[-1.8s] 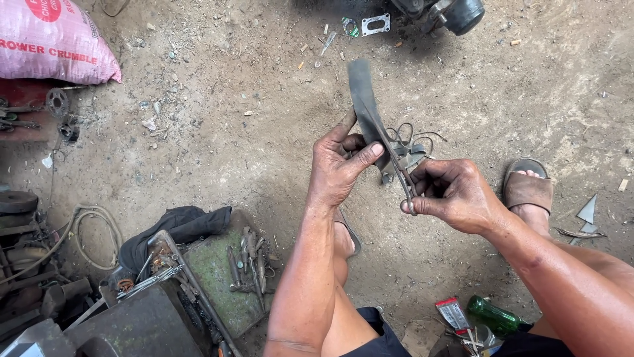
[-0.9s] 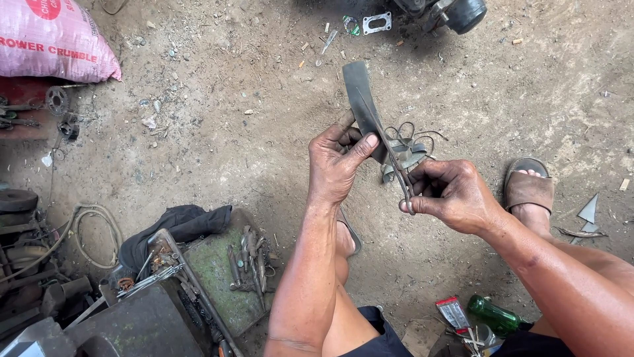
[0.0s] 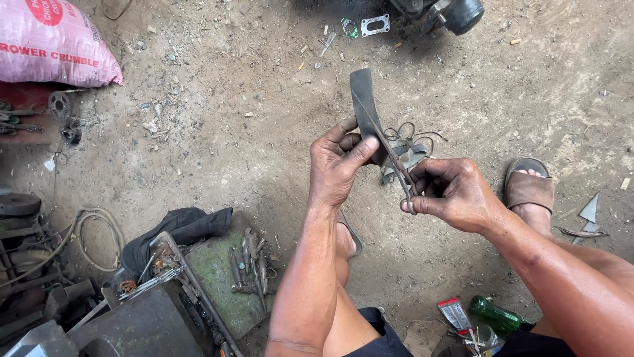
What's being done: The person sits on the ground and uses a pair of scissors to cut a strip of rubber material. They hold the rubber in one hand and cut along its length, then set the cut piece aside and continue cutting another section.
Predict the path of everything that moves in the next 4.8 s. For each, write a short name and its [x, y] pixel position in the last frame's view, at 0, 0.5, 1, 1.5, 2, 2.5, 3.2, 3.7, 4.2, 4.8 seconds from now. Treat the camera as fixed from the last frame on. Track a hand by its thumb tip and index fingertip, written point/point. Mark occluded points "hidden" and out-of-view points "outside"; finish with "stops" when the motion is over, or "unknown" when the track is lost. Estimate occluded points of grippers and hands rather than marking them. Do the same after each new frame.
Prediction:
wide gray rubber strip: [369, 121] [374, 125] [374, 125] [376, 122] [370, 123] [374, 127] [377, 127] [378, 134] [377, 131] [376, 140]
left hand: [377, 142]/[364, 114] [374, 134]/[371, 138] [377, 136]/[374, 137] [379, 134]/[375, 135] [371, 127]/[368, 131] [377, 133]/[374, 137] [382, 136]/[377, 139] [377, 133]/[376, 138] [376, 132]/[374, 135] [369, 126]/[370, 129]

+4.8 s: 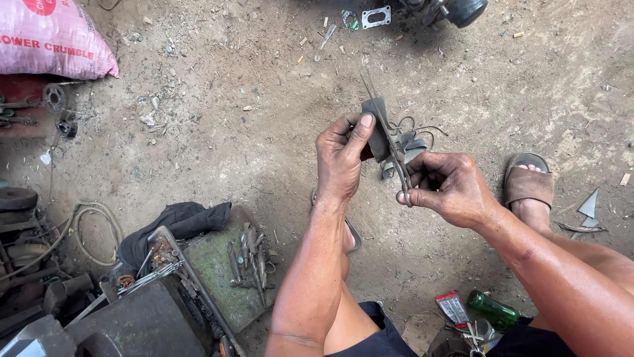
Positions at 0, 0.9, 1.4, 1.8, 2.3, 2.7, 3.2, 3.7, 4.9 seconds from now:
metal scissors: [395, 156] [399, 152] [399, 152] [400, 152] [435, 113] [452, 192] [435, 212] [430, 219] [430, 219]
wide gray rubber strip: [377, 134] [384, 135] [384, 138] [385, 138] [358, 137] [305, 161] [308, 201] [315, 194] [373, 168]
thin rubber cord: [424, 131] [424, 131] [424, 131] [424, 131] [424, 131] [424, 131] [424, 131] [381, 140] [345, 208]
left hand: [370, 119]/[371, 122] [386, 128]/[383, 129] [386, 128]/[383, 130] [387, 129]/[384, 132] [325, 120]/[329, 129] [224, 158]/[227, 159] [241, 164]/[242, 164] [261, 160]/[260, 158] [288, 169]/[267, 154]
right hand: [399, 198]/[404, 179] [396, 196]/[403, 176] [396, 197]/[402, 177] [398, 194]/[404, 176] [424, 156]/[441, 136] [448, 212]/[460, 211] [444, 235]/[447, 236] [432, 182]/[438, 183] [424, 144]/[430, 147]

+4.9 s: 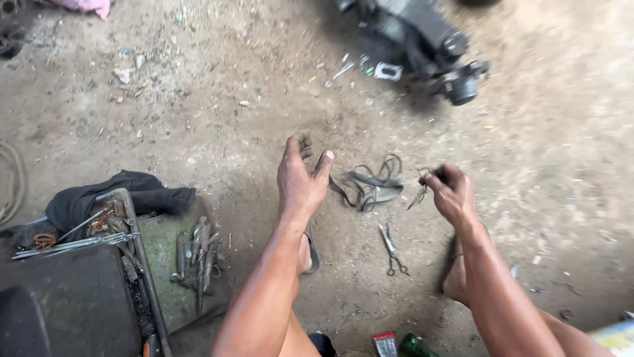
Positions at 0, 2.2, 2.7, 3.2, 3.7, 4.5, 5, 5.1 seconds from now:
thin rubber cord: [421, 186] outside outside outside [307, 224] [279, 238] [288, 217] [284, 219]
left hand: [327, 155]/[308, 136] outside/[194, 354] outside [270, 239]/[268, 221] [279, 217]/[288, 199] [286, 223]/[291, 196] [270, 220]/[275, 191] [273, 219]/[278, 192]
right hand: [426, 177]/[428, 182] [567, 238]/[562, 228] [387, 322]/[384, 310] [372, 298]/[371, 288] [370, 222]/[373, 216] [383, 211]/[384, 210] [359, 213]/[362, 208] [361, 211]/[365, 207]

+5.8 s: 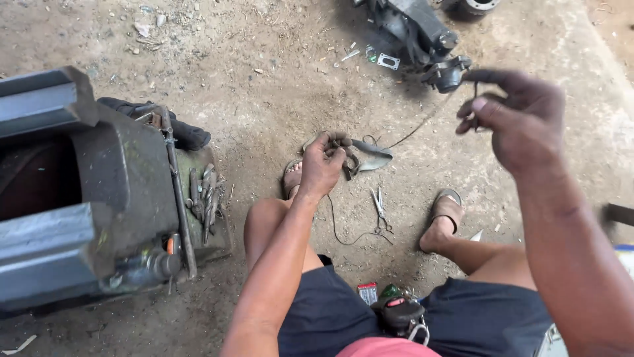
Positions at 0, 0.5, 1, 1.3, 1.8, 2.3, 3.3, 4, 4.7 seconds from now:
thin rubber cord: [338, 236] [368, 307] [408, 308] [413, 301] [416, 303] [410, 292] [403, 274] [407, 293] [443, 301]
thin rubber cord: [421, 124] [432, 164] [420, 227] [410, 249] [419, 254] [405, 232] [410, 233] [418, 231] [414, 252]
left hand: [343, 150]/[346, 137] [429, 230]/[434, 195] [454, 235]/[432, 252] [461, 240]/[449, 252] [441, 242]/[435, 249] [417, 222]/[414, 235] [435, 222]/[427, 213] [447, 221]/[448, 222] [431, 213]/[442, 207]
right hand: [472, 99]/[467, 79] [508, 151]/[502, 116] [459, 218]/[463, 193] [425, 250]/[426, 213] [428, 236]/[431, 234] [431, 227]/[435, 217] [430, 224]/[437, 219] [461, 230]/[467, 216] [450, 233]/[437, 222]

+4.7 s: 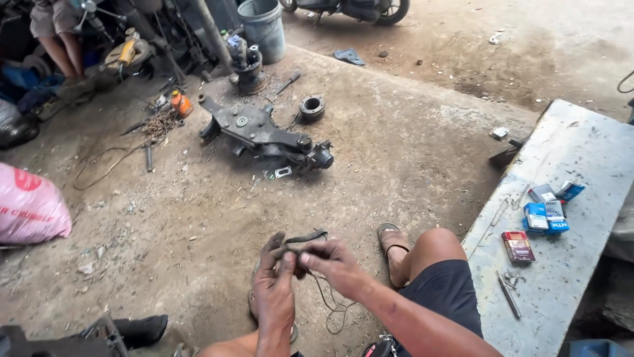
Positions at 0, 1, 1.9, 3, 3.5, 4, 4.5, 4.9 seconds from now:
thin rubber cord: [334, 309] [333, 319] [270, 278] [297, 268] [299, 263] [332, 231] [306, 262] [271, 273]
thin rubber cord: [323, 291] [328, 313] [276, 278] [300, 268] [301, 261] [333, 230] [307, 261] [276, 275]
left hand: [290, 256]/[292, 247] [304, 294]/[313, 301] [234, 274]/[236, 261] [264, 285]/[272, 284] [284, 276]/[298, 278] [298, 268]/[312, 266] [293, 275]/[305, 282] [237, 262]/[257, 256]
right hand: [298, 260]/[288, 259] [313, 289]/[313, 288] [295, 281]/[302, 281] [297, 273]/[296, 278] [305, 257]/[312, 260] [345, 207]/[344, 207] [313, 248]/[316, 247] [304, 279]/[305, 285]

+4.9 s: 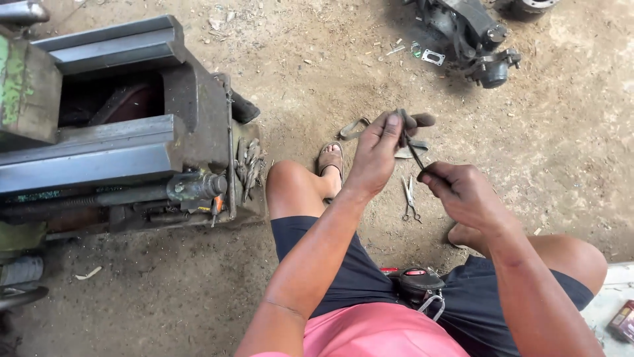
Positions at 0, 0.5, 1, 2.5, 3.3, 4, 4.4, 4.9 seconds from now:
thin rubber cord: [411, 149] [439, 174] [440, 183] [448, 230] [434, 216] [442, 219] [445, 221] [433, 208]
thin rubber cord: [414, 154] [442, 174] [442, 184] [450, 231] [436, 217] [444, 219] [447, 222] [435, 210]
left hand: [402, 112]/[421, 123] [435, 178]/[437, 192] [436, 174]/[429, 179] [443, 231]/[445, 244] [426, 213]/[433, 222] [434, 220]/[442, 227] [437, 224]/[443, 230] [425, 204]/[432, 213]
right hand: [427, 178]/[422, 183] [442, 174]/[447, 174] [453, 178]/[460, 181] [457, 213]/[459, 222] [442, 220]/[434, 212] [453, 217]/[449, 219] [452, 222]/[452, 219] [441, 223]/[438, 207]

